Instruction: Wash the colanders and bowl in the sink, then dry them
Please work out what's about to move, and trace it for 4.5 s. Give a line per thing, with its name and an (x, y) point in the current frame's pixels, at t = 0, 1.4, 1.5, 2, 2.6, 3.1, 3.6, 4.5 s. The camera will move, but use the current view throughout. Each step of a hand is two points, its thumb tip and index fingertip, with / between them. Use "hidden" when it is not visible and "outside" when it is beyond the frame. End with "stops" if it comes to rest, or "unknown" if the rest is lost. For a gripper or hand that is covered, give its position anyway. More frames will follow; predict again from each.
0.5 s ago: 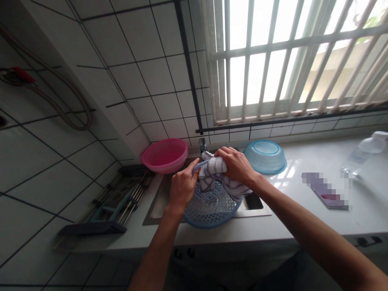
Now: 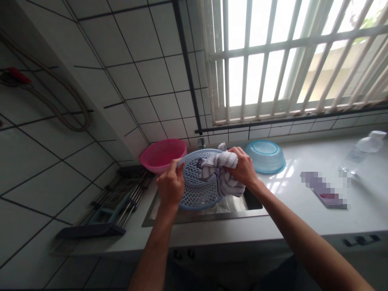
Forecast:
light blue plastic colander: (200, 180) (206, 175) (206, 178) (204, 178) (208, 178) (200, 183) (207, 184) (202, 177)
white and grey striped towel: (224, 170) (230, 167) (230, 170) (226, 171) (232, 176) stops
left hand: (185, 164)/(184, 162) (191, 169)/(196, 157) (190, 170)/(193, 159) (190, 171)/(194, 161) (197, 176)/(197, 161) (190, 171)/(189, 166) (196, 170)/(192, 168) (181, 179)/(169, 170)
right hand: (225, 164)/(226, 158) (232, 165)/(230, 159) (232, 167)/(232, 162) (229, 168)/(229, 161) (234, 173)/(235, 168) (232, 177)/(234, 169) (236, 175)/(237, 171) (239, 173)/(240, 168)

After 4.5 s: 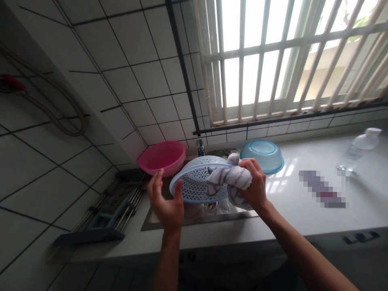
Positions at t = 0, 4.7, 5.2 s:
light blue plastic colander: (199, 180) hidden (210, 187)
white and grey striped towel: (232, 180) hidden (221, 160)

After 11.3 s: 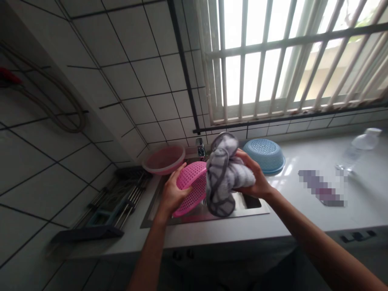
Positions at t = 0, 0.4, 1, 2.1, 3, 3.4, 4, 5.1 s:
white and grey striped towel: (226, 175) (209, 180) (222, 162) (216, 171) (227, 171) (214, 177) (213, 179) (229, 173)
pink plastic colander: (193, 188) (201, 199) (206, 176) (206, 182) (203, 183) (207, 187) (206, 194) (203, 182)
left hand: (194, 184)/(188, 165) (206, 184)/(206, 161) (195, 174)/(199, 160) (199, 176)/(203, 163) (187, 180)/(189, 169) (198, 180)/(205, 166) (199, 184)/(206, 169) (185, 179)/(184, 166)
right hand: (226, 189)/(224, 156) (215, 180)/(204, 174) (225, 167)/(223, 156) (225, 173)/(218, 168) (227, 175)/(230, 165) (225, 176)/(218, 172) (222, 179)/(215, 176) (230, 176)/(230, 169)

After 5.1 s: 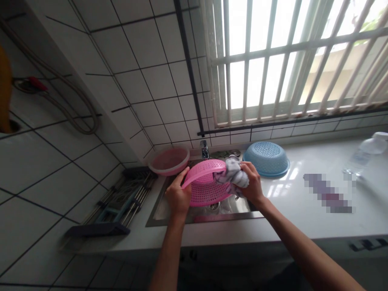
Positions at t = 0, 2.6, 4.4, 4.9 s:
white and grey striped towel: (233, 175) (235, 163) hidden (214, 159)
right hand: (234, 178)/(235, 171) (234, 165)/(234, 164) unknown

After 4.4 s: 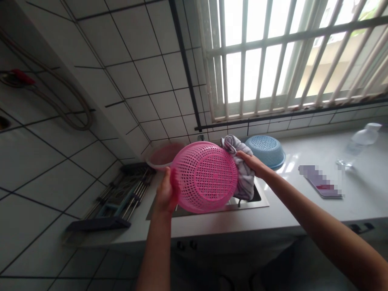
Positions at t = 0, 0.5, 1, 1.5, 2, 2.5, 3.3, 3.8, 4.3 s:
white and grey striped towel: hidden (210, 153) (222, 228) (226, 200) (229, 183) (231, 172) (227, 171) (225, 170) (235, 175)
pink plastic colander: (204, 177) (206, 178) (179, 164) (225, 156) (264, 150) stops
translucent white colander: (163, 154) (163, 154) (163, 154) (163, 154) (163, 154) (163, 154) (163, 143) (197, 141) (200, 151)
left hand: (168, 168)/(179, 168) (185, 170)/(191, 181) (160, 178)/(165, 172) (196, 182)/(194, 180) (185, 188)/(183, 187) (173, 164)/(173, 160) (167, 154)/(167, 151) (196, 172)/(200, 170) (181, 173)/(174, 157)

